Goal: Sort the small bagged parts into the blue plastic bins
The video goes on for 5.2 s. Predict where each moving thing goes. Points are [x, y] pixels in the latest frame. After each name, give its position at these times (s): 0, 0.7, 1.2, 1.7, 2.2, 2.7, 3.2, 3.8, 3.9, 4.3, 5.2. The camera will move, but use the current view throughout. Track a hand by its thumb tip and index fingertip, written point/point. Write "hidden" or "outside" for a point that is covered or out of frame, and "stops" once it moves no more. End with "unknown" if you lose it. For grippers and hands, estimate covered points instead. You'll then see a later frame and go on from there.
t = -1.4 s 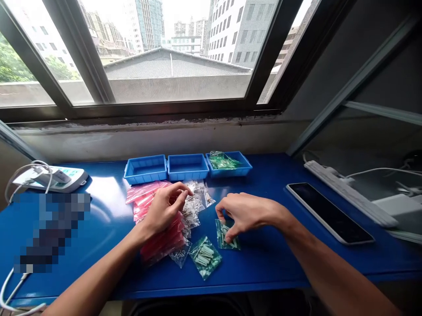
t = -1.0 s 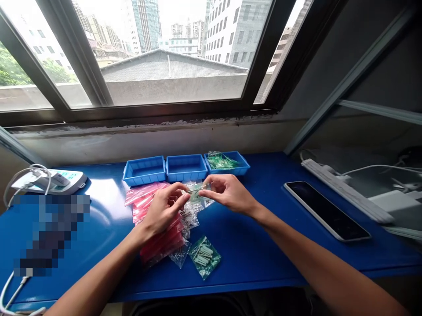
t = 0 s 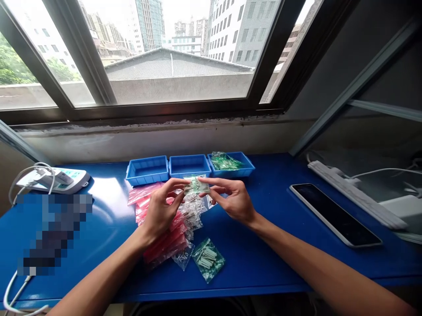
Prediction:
green bag of white parts: [208, 260] [208, 260] [208, 260] [208, 260] [208, 260] [208, 260] [208, 259] [198, 195] stops
left hand: [188, 191]/[190, 184] [191, 189]/[187, 195] [186, 187]/[189, 181] [186, 183]/[187, 189] [189, 186]/[191, 195] [190, 188]/[192, 197] stops
right hand: [204, 190]/[196, 180] [201, 189]/[202, 196] [205, 189]/[196, 179] [201, 189]/[203, 197] [216, 169]/[214, 178] [216, 254]/[216, 241] [217, 262]/[214, 246] [198, 197]/[206, 195] [198, 196]/[203, 196] [199, 192]/[196, 194] [201, 191]/[201, 197]

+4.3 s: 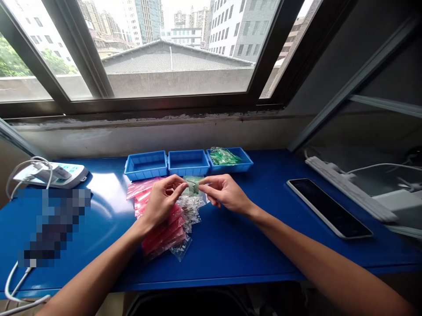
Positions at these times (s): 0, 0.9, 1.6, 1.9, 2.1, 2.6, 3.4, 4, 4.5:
green bag of white parts: [193, 187] [196, 188] [195, 186] [194, 183] [195, 183] [195, 188] [220, 155] hidden hidden
left hand: [191, 184]/[187, 192] [191, 187]/[189, 193] [191, 187]/[188, 191] [187, 185]/[189, 179] [186, 185]/[190, 179] [190, 185]/[189, 193] [189, 184]/[188, 194] [191, 185]/[190, 195] [191, 185]/[191, 191]
right hand: [197, 187]/[194, 189] [199, 185]/[199, 191] [200, 184]/[194, 185] [202, 184]/[194, 174] [203, 184]/[195, 173] [198, 186]/[198, 190] [228, 157]/[227, 157] [203, 199]/[212, 190] [198, 195]/[208, 195]

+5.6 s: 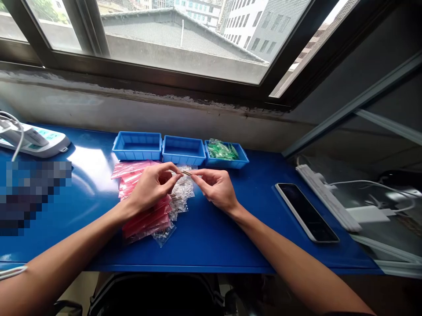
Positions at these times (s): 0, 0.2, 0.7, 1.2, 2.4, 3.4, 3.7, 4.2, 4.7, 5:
clear bag of small metal parts: [187, 174] [185, 175] [186, 174] [186, 174] [193, 159] [189, 152] stops
left hand: [183, 176]/[182, 180] [182, 175]/[183, 176] [179, 174]/[184, 171] [183, 176]/[180, 183] [178, 166]/[178, 172] [182, 172]/[180, 179] [181, 170]/[181, 172] [184, 175]/[180, 181] [179, 174]/[183, 170] [180, 176]/[184, 171]
right hand: [189, 176]/[185, 176] [191, 177]/[184, 171] [192, 177]/[185, 167] [191, 175]/[188, 187] [201, 158]/[196, 168] [191, 177]/[189, 178] [197, 164]/[198, 172] [188, 174]/[186, 178] [192, 176]/[187, 172] [193, 175]/[189, 170]

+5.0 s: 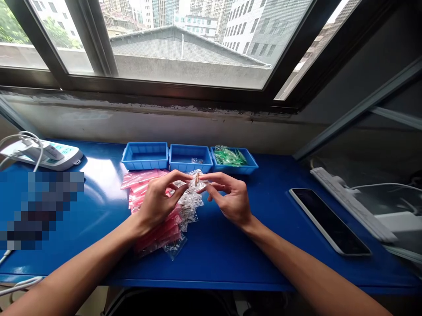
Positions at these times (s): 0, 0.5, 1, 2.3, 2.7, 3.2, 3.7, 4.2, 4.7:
clear bag of small metal parts: [197, 180] [194, 188] [192, 181] [197, 160] stops
left hand: [189, 185]/[193, 180] [194, 184]/[187, 192] [190, 182]/[190, 181] [189, 180]/[189, 184] [190, 180]/[189, 180] [194, 186]/[190, 195] [193, 185]/[192, 189] [189, 184]/[192, 177] [195, 185]/[189, 191]
right hand: [202, 183]/[197, 178] [197, 184]/[200, 194] [199, 183]/[193, 179] [204, 184]/[201, 179] [203, 175]/[200, 187] [198, 183]/[194, 196] [197, 186]/[191, 189] [200, 185]/[193, 174] [197, 184]/[195, 192]

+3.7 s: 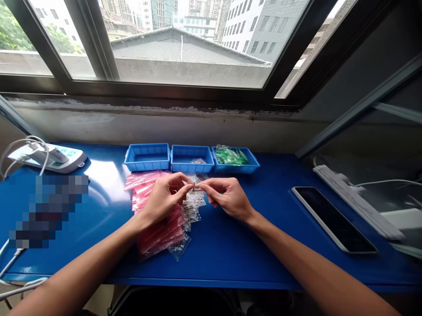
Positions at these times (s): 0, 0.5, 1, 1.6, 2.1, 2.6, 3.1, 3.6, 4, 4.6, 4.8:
clear bag of small metal parts: [195, 184] [196, 179] [196, 184] [196, 182] [199, 171] [198, 160] stops
left hand: [196, 186]/[194, 189] [191, 185]/[194, 178] [197, 185]/[192, 192] [193, 183]/[194, 183] [189, 176]/[188, 178] [191, 179]/[191, 181] [191, 179]/[191, 183] [195, 185]/[192, 191] [193, 186]/[191, 192] [191, 187]/[194, 182] [193, 186]/[194, 179]
right hand: [199, 186]/[193, 189] [202, 185]/[195, 175] [199, 184]/[197, 192] [201, 184]/[194, 179] [206, 170]/[203, 179] [203, 180]/[201, 171] [211, 175]/[208, 180] [198, 184]/[199, 192] [195, 190]/[197, 197] [205, 183]/[196, 175] [206, 183]/[197, 173]

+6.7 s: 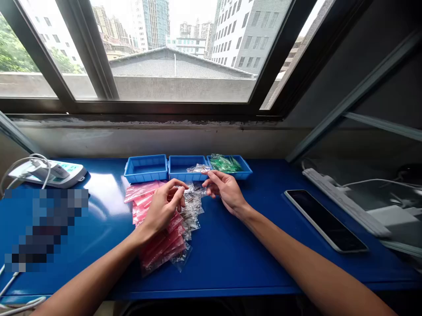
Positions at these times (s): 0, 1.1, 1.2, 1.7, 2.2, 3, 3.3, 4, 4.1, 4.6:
left hand: [188, 187]/[189, 192] [188, 188]/[189, 195] [187, 188]/[189, 194] [189, 189]/[188, 186] [192, 193]/[190, 200] [190, 192]/[192, 190] [193, 192]/[188, 203] [190, 192]/[193, 184] [191, 192]/[193, 184] [189, 187]/[189, 199]
right hand: [207, 171]/[201, 174] [197, 190]/[194, 190] [197, 189]/[197, 192] [204, 182]/[205, 187] [199, 192]/[196, 193] [199, 194]/[192, 187] [198, 193]/[199, 203] [199, 192]/[191, 185] [199, 192]/[192, 184] [197, 191]/[197, 202]

